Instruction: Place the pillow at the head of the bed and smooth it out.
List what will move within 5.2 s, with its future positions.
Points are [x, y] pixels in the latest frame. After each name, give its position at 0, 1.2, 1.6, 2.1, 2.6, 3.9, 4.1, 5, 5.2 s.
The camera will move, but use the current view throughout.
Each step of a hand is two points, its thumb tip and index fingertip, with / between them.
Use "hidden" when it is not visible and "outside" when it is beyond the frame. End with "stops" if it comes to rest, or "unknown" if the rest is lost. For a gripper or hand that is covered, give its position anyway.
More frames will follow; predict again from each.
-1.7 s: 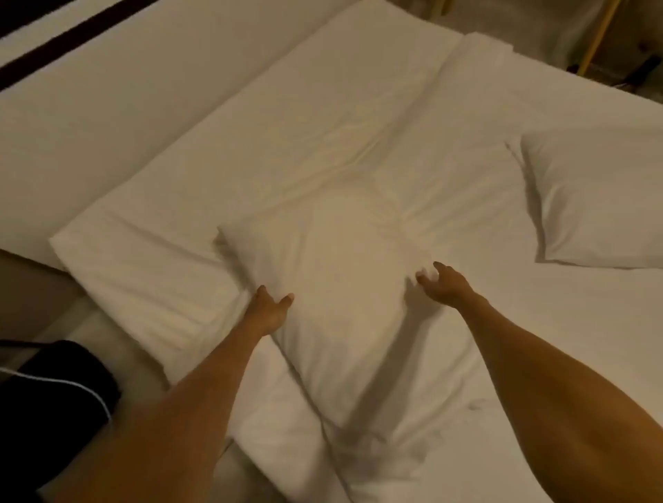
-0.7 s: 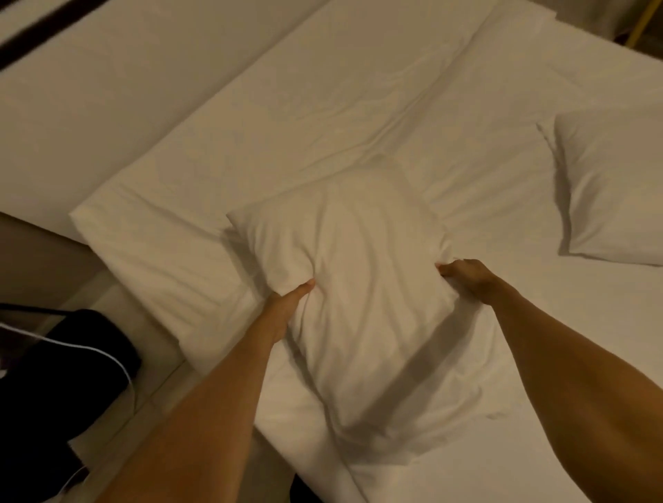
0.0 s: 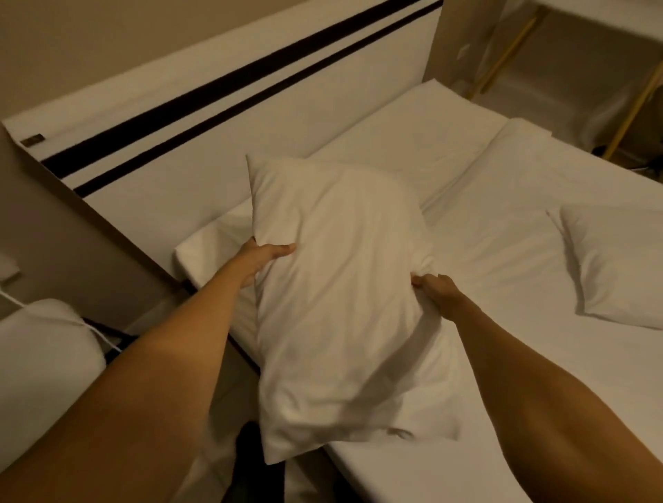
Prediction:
white pillow: [350, 301] [267, 214] [281, 194] [287, 207] [276, 204] [276, 204] [276, 204] [286, 216] [291, 218]
left hand: [302, 240]/[278, 232] [251, 148]/[238, 147] [277, 146]/[273, 138] [276, 159]/[273, 152] [255, 182]/[245, 174] [219, 210]/[199, 215] [254, 197]/[236, 200] [268, 273]/[237, 281] [275, 283]/[245, 291]
right hand: [412, 277]/[423, 281] [324, 215]/[340, 233] [320, 218]/[330, 233] [320, 217]/[330, 235] [322, 194]/[334, 189] [349, 164]/[358, 157] [325, 170]/[329, 159] [358, 209]/[361, 214] [365, 211]/[366, 212]

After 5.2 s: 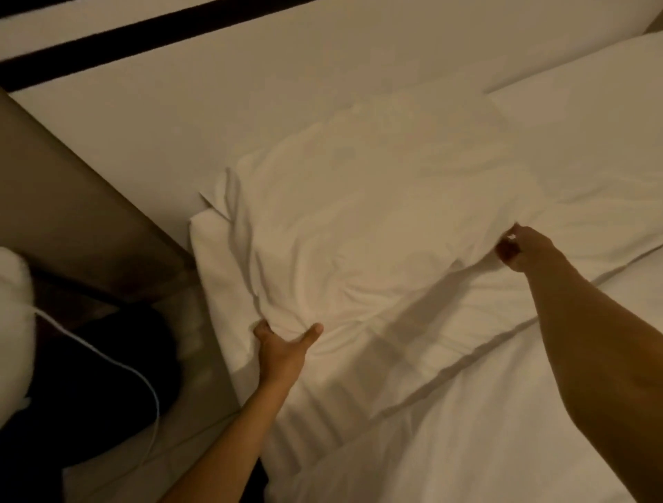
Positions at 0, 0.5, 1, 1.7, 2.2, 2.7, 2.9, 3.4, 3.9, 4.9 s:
white pillow: [378, 213] [376, 213] [382, 212] [378, 199] [378, 199] [377, 192] [370, 199] [385, 193] [405, 209] [405, 209]
left hand: [322, 328]/[269, 319] [318, 365]/[304, 335] [298, 362]/[286, 348] [252, 268]/[234, 250] [220, 193]/[225, 211] [211, 187]/[209, 194] [196, 177]/[191, 188] [200, 171]/[190, 183] [303, 170]/[285, 153] outside
right hand: [509, 230]/[507, 232] [519, 224]/[523, 226] [537, 227]/[535, 236] [370, 227]/[383, 201] [260, 388]/[258, 352] [284, 368]/[282, 375] [276, 377]/[272, 388] [275, 358]/[280, 347] [417, 201]/[432, 178] unknown

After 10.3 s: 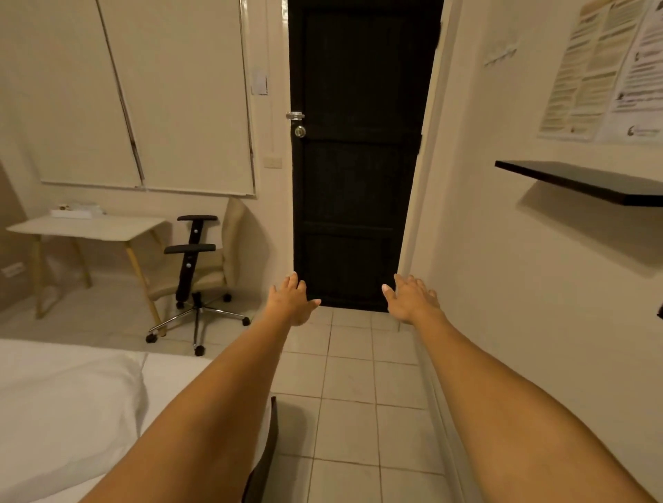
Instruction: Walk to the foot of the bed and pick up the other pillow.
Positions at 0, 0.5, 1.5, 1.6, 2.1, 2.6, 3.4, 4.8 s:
white pillow: [52, 425] [52, 425] [52, 425] [52, 425] [52, 425] [52, 425] [52, 425] [37, 437]
left hand: [317, 299]/[302, 277] [292, 237]/[279, 225] [239, 211]/[222, 208] [228, 216]/[211, 214] [156, 239]/[132, 243] [108, 259]/[82, 269] [29, 351]/[6, 377] [4, 447]/[15, 495]
right hand: [385, 286]/[398, 274] [336, 226]/[344, 217] [270, 195]/[271, 191] [259, 198]/[259, 196] [189, 208]/[186, 208] [125, 219]/[118, 220] [17, 293]/[0, 299] outside/[6, 407]

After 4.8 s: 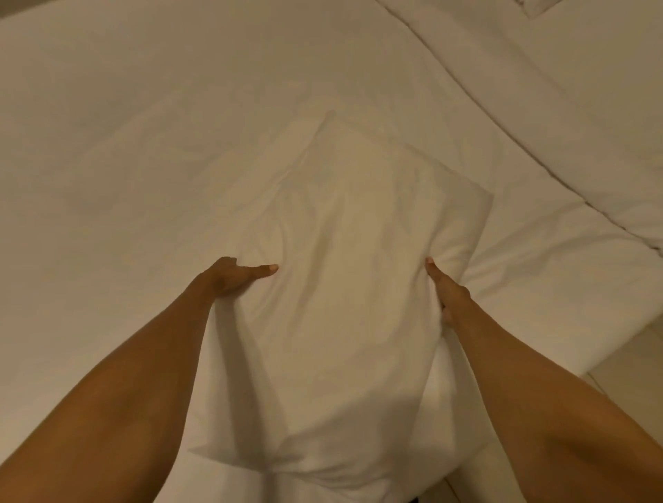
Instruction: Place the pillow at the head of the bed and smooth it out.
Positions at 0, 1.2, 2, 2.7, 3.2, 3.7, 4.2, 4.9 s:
white pillow: [347, 301] [597, 308] outside outside outside outside outside outside
left hand: [279, 266]/[243, 267] [592, 128]/[435, 132] outside outside outside outside outside/[659, 93] outside/[628, 60]
right hand: [422, 252]/[435, 283] outside outside outside outside outside outside outside

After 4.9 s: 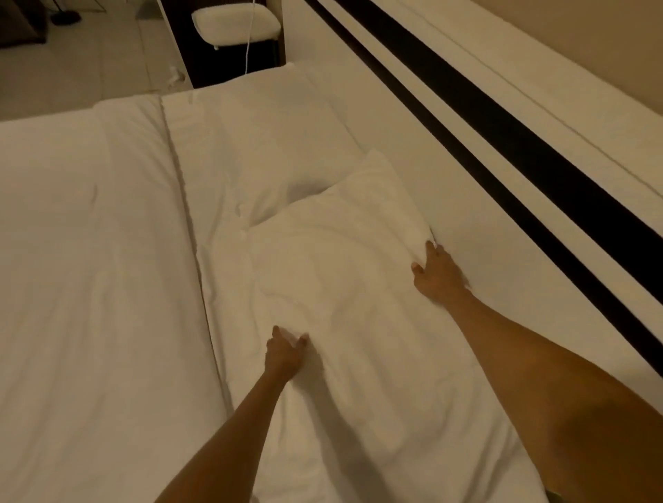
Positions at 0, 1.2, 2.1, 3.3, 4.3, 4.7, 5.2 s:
left hand: [307, 333]/[273, 327] [390, 226]/[389, 202] [378, 260]/[385, 234] [295, 274]/[294, 246] outside outside outside
right hand: [414, 263]/[432, 242] [436, 321]/[466, 313] [431, 352]/[462, 350] [352, 431]/[382, 414] [526, 420]/[515, 420] [525, 426]/[524, 422] [531, 420]/[543, 426]

